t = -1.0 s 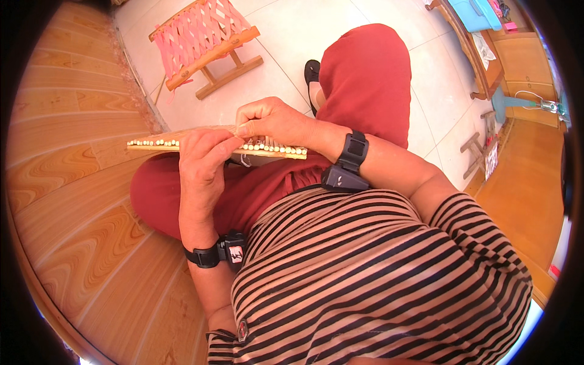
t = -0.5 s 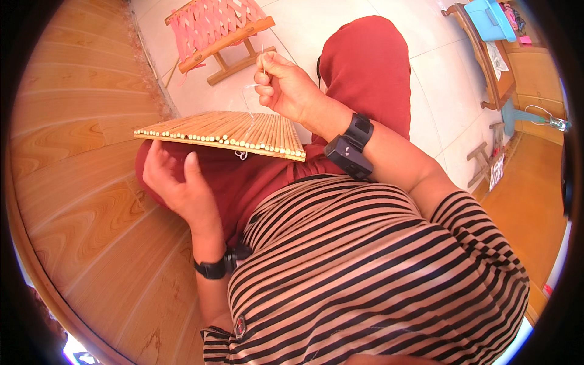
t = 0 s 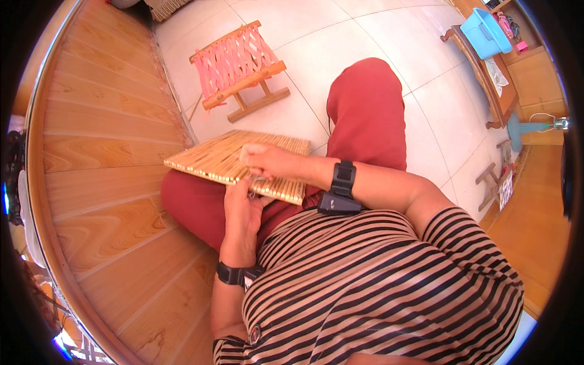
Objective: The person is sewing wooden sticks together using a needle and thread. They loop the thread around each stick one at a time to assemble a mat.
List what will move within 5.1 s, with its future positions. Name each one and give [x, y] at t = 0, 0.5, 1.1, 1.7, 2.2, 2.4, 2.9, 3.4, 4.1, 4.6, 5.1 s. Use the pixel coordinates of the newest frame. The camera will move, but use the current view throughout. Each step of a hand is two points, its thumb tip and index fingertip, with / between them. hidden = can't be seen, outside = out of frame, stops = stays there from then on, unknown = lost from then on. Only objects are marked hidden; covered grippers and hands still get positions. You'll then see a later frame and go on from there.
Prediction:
wooden stick mat: [239, 161] [246, 156] [237, 92] [242, 89] [246, 89] [245, 88] [243, 82] [240, 97] [264, 116] [251, 118] [250, 118]
metal needle with white thread: hidden hidden hidden [210, 110] [216, 128] [203, 147] [190, 141] [278, 96] [244, 135] [238, 143] [237, 142]
left hand: [249, 177]/[255, 167] [193, 243]/[201, 203] [242, 148]/[238, 136] [250, 150]/[241, 144] [250, 148]/[247, 143] [250, 148]/[246, 144] [239, 152]/[237, 149] [220, 151]/[210, 133] [230, 154]/[219, 139] stops
right hand: [242, 156]/[248, 165] [206, 228]/[208, 230] [263, 108]/[263, 115] [219, 127]/[220, 131] [225, 139]/[224, 140] [214, 160]/[215, 162] [201, 158]/[202, 163] [264, 143]/[248, 144] [301, 120]/[290, 124] [249, 146]/[240, 139] [250, 146]/[237, 138]

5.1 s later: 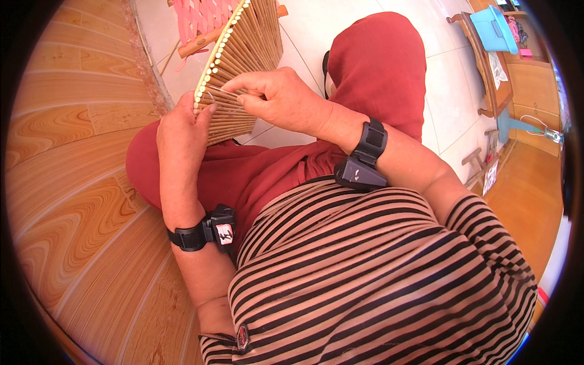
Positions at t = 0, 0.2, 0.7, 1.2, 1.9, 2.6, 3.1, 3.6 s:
wooden stick mat: [245, 62] [243, 62] [244, 60] [244, 59] [249, 58] [256, 48] [283, 109] [255, 105]
metal needle with white thread: [226, 92] [225, 92] [226, 90] [226, 90] [225, 90] hidden hidden [255, 64]
left hand: [211, 105]/[202, 95] [212, 105]/[203, 95] [212, 105]/[202, 94] [212, 105]/[203, 95] [215, 106]/[202, 98] [223, 108]/[207, 104] [220, 126]/[215, 114] [219, 82]/[177, 51]
right hand: [244, 97]/[227, 86] [242, 98]/[224, 87] [244, 97]/[225, 86] [244, 96]/[226, 86] [240, 93]/[225, 87] [228, 84]/[237, 79] [250, 68]/[256, 65] [263, 66]/[265, 69]

